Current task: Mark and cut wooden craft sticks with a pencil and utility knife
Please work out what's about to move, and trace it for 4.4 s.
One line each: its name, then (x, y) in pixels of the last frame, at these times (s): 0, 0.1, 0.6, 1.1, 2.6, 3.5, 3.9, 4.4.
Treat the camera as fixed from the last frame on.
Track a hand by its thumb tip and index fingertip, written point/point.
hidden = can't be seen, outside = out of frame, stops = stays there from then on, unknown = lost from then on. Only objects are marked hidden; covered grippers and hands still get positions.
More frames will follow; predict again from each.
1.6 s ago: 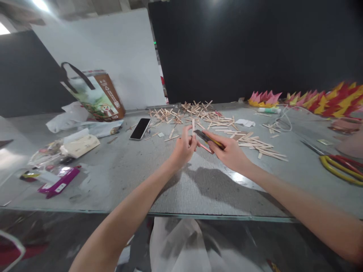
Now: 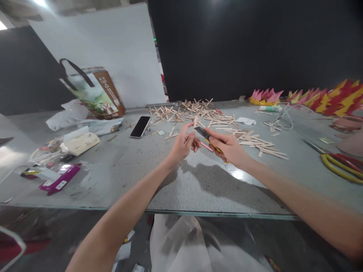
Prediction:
yellow and black utility knife: (208, 139) (208, 139) (211, 141) (219, 131) (210, 140) (217, 132) (216, 132) (212, 135)
wooden craft stick: (195, 125) (195, 125) (196, 125) (205, 133) (200, 144) (198, 143) (198, 134) (186, 126)
left hand: (198, 130)/(197, 126) (198, 130)/(198, 126) (199, 130)/(198, 127) (208, 136)/(204, 138) (206, 145)/(205, 150) (202, 141)/(199, 147) (202, 130)/(201, 133) (197, 128)/(189, 122)
right hand: (210, 138)/(202, 129) (210, 138)/(203, 129) (210, 137)/(203, 128) (210, 136)/(211, 134) (205, 145)/(212, 150) (211, 137)/(222, 145) (207, 138)/(217, 146) (209, 139)/(206, 131)

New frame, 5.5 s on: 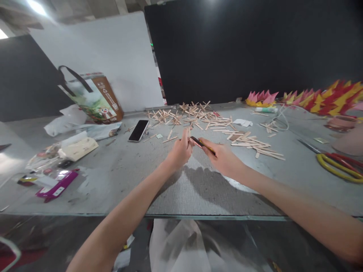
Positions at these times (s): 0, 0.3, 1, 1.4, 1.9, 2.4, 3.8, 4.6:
left hand: (193, 143)/(194, 131) (193, 141)/(195, 129) (190, 143)/(194, 130) (190, 141)/(188, 123) (194, 142)/(192, 125) (191, 144)/(197, 130) (193, 144)/(196, 132) (192, 144)/(194, 132)

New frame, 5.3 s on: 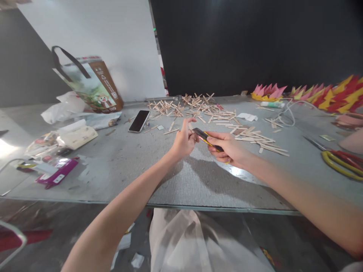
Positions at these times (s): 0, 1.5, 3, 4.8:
yellow and black utility knife: (210, 141) (214, 131) (205, 139) (215, 139)
wooden craft stick: (191, 131) (204, 134) hidden (194, 149)
left hand: (195, 136)/(197, 122) (207, 148)/(207, 126) (204, 151)/(203, 136) (195, 159)/(199, 148)
right hand: (206, 139)/(201, 138) (206, 135)/(209, 141) (205, 144)/(206, 146) (212, 142)/(204, 139)

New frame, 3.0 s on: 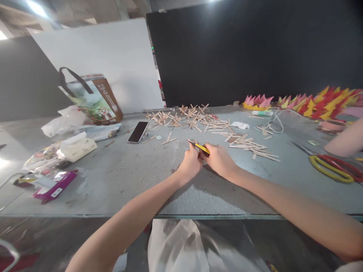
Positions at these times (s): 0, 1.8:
yellow and black utility knife: (201, 148) (210, 148)
left hand: (201, 159)/(200, 145) (192, 168)/(196, 156)

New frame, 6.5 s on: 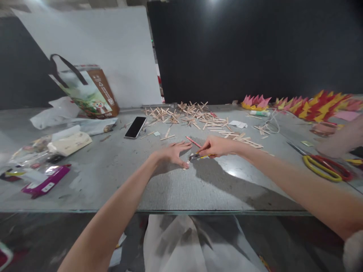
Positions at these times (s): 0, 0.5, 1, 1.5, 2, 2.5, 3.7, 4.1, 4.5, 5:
yellow and black utility knife: (202, 156) (206, 156) (209, 144) (210, 137) (207, 147) (206, 148) (213, 150) (211, 150) (215, 152) (206, 146)
wooden craft stick: (188, 161) (189, 160) (189, 159) (192, 146) (194, 143) (196, 145) (197, 144) (197, 143) (197, 142) (197, 141)
left hand: (189, 169)/(193, 146) (189, 168)/(193, 147) (189, 168)/(194, 153) (195, 154)/(196, 139) (198, 152)/(198, 136) (199, 153)/(199, 145) (199, 152)/(199, 143) (199, 151)/(199, 144) (201, 150)/(198, 142) (202, 148)/(197, 145)
right hand: (198, 157)/(198, 159) (199, 155)/(201, 159) (203, 140)/(207, 148) (212, 141)/(207, 137) (207, 148)/(200, 144) (210, 151)/(201, 145) (206, 147)/(200, 147) (205, 149)/(199, 147) (206, 148)/(199, 147) (204, 147)/(196, 144)

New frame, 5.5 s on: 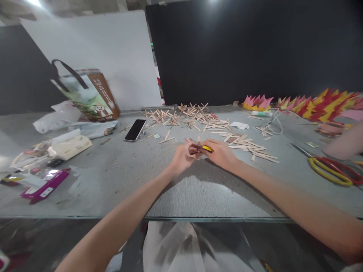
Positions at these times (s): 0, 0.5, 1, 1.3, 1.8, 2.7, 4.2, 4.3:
yellow and black utility knife: (204, 147) (200, 147) (213, 139) (214, 137) (218, 139) (206, 145) stops
wooden craft stick: (199, 144) (193, 139) (187, 133) (193, 134) (203, 141) (189, 136) stops
left hand: (203, 154)/(200, 150) (199, 157)/(200, 152) (195, 140)/(189, 139) (200, 142)/(194, 143) (207, 150)/(201, 150) (197, 140)/(190, 136) (195, 144)/(194, 133) (195, 143)/(193, 133)
right hand: (201, 149)/(197, 149) (201, 149)/(199, 149) (203, 144)/(206, 147) (204, 142)/(203, 142) (204, 142)/(205, 145) (203, 148)/(196, 144) (201, 148)/(195, 149) (201, 148)/(195, 148)

